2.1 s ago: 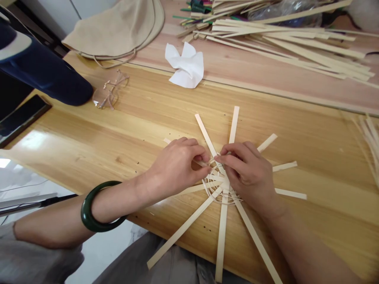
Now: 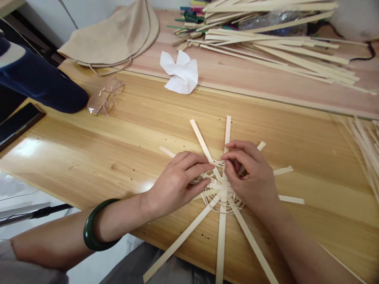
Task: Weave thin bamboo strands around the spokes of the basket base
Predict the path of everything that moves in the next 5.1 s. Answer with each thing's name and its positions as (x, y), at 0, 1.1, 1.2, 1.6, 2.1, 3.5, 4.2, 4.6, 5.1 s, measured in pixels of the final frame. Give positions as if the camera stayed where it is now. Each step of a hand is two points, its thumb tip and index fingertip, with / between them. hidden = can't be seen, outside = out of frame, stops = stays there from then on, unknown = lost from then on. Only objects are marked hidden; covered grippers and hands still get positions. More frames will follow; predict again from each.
thin bamboo weaving strand: (220, 162) (215, 161) (215, 162) (212, 165) (210, 168) (209, 172) (233, 164) (257, 190) (226, 167)
left hand: (210, 180)/(217, 168) (207, 170)/(215, 162) (209, 169)/(213, 164) (208, 171)/(210, 170) (205, 172)/(206, 172) (206, 180)/(210, 173) (212, 186)/(214, 177) (216, 191)/(209, 183) (213, 188)/(211, 184)
right hand: (230, 160)/(223, 161) (223, 162)/(217, 163) (223, 162)/(216, 163) (218, 165)/(213, 166) (217, 166)/(213, 168) (217, 167)/(216, 171) (243, 157)/(237, 155) (290, 198)/(292, 206) (238, 171)/(228, 159)

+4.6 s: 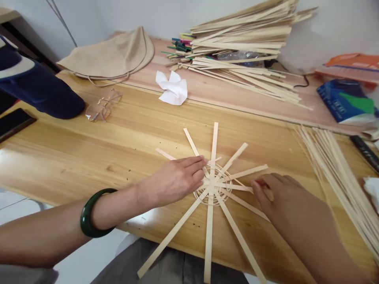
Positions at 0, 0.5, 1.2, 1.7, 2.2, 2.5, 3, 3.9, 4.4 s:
thin bamboo weaving strand: (237, 180) (213, 163) (214, 165) (230, 174) (246, 186) (246, 187) (248, 191) (265, 201) (257, 207)
left hand: (205, 183)/(200, 178) (203, 182)/(201, 179) (198, 181)/(200, 180) (200, 182)/(204, 176) (206, 185)/(218, 172) stops
right hand: (259, 181)/(263, 189) (222, 166)/(214, 156) (221, 167)/(214, 159) (242, 168)/(239, 161) (262, 196)/(266, 199) (270, 210)/(261, 206) (271, 217)/(263, 213) (271, 216)/(265, 212) (287, 274)/(266, 270)

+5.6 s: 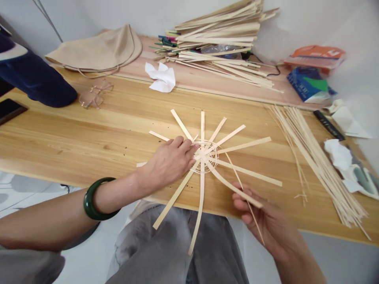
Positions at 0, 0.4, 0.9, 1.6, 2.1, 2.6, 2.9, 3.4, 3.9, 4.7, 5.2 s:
bamboo basket base with radial spokes: (203, 155) (203, 156) (203, 151) (206, 150) (205, 146) (206, 146) (206, 146) (206, 146) (207, 145) (209, 141) (211, 145)
thin bamboo weaving strand: (238, 178) (233, 181) (232, 169) (229, 171) (239, 157) (230, 154) (226, 158) (225, 159) (224, 164) (229, 159) (220, 162)
left hand: (195, 159)/(196, 148) (200, 173)/(195, 148) (207, 167)/(194, 145) (211, 165)/(196, 148) (212, 161)/(196, 151) (214, 159)/(197, 151) (213, 159)/(197, 152) (200, 156)/(195, 150) (208, 165)/(195, 153) (218, 155)/(199, 156) (203, 155)/(203, 160)
right hand: (240, 190)/(234, 187) (235, 193)/(229, 195) (247, 200)/(246, 196) (251, 206)/(240, 214) (260, 177)/(262, 177) (250, 178)/(242, 175) (248, 189)/(234, 184) (232, 189)/(225, 194) (226, 184)/(221, 177) (232, 174)/(228, 176) (223, 175)/(220, 185)

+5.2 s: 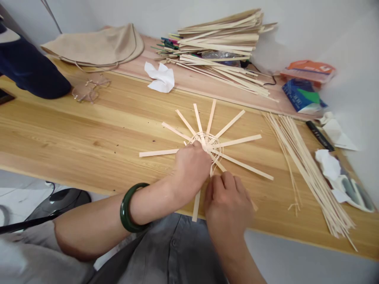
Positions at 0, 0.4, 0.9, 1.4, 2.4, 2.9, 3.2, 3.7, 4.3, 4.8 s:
bamboo basket base with radial spokes: (206, 148) (206, 148) (206, 150) (206, 148) (202, 139) stops
thin bamboo weaving strand: (213, 166) (216, 165) (209, 168) (208, 166) (202, 155) stops
left hand: (197, 157)/(197, 162) (195, 154)/(192, 156) (200, 164)/(192, 163) (196, 156)/(193, 163) (187, 159)/(193, 162) (190, 153)/(184, 165) (193, 150)/(195, 152) (200, 150)/(199, 154) (198, 149)/(207, 141) (198, 148)/(205, 148)
right hand: (216, 179)/(213, 189) (217, 176)/(216, 181) (210, 174)/(208, 186) (218, 174)/(212, 175) (210, 157)/(209, 160) (210, 159)/(209, 158) (210, 160)/(209, 159) (209, 157)/(210, 158) (208, 153)/(211, 157) (208, 153)/(212, 158)

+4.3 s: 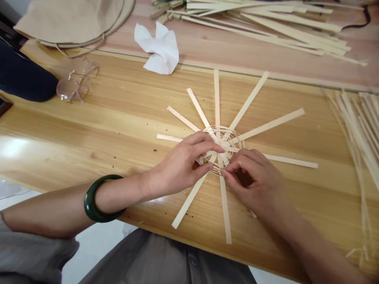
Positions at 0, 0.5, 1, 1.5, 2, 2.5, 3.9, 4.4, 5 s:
thin bamboo weaving strand: (217, 172) (217, 172) (216, 171) (216, 172) (215, 171) (212, 167) (206, 167) (207, 168) (208, 171)
left hand: (211, 163)/(225, 154) (212, 164)/(221, 164) (211, 162)/(218, 166) (211, 162)/(215, 165) (211, 165)/(209, 168) (209, 167)/(208, 165) (189, 154)/(196, 150) (185, 150)/(190, 150) (195, 167)/(198, 168)
right hand: (225, 169)/(230, 177) (226, 169)/(232, 179) (223, 166)/(230, 175) (223, 168)/(226, 174) (220, 166)/(223, 171) (219, 164)/(217, 171) (220, 163)/(219, 168) (220, 162)/(219, 168) (219, 163)/(221, 171)

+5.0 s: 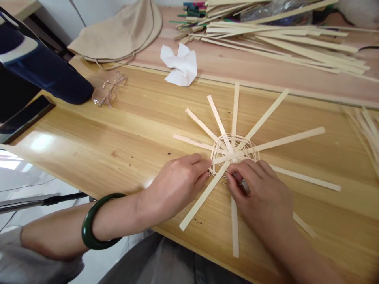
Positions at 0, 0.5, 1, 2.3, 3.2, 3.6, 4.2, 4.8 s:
thin bamboo weaving strand: (220, 178) (221, 182) (220, 181) (218, 181) (221, 184) (219, 195) (227, 205) (230, 207)
left hand: (207, 173)/(210, 174) (208, 162)/(205, 165) (212, 164)/(217, 167) (186, 167)/(190, 165) (208, 171)/(209, 155) (213, 168)/(213, 156) (217, 167)/(222, 159) (214, 166)/(220, 165)
right hand: (231, 171)/(232, 179) (232, 172)/(232, 178) (232, 172)/(231, 177) (231, 171)/(232, 178) (234, 173)/(233, 180) (234, 175)/(233, 180) (226, 180)/(233, 177) (235, 175)/(235, 183)

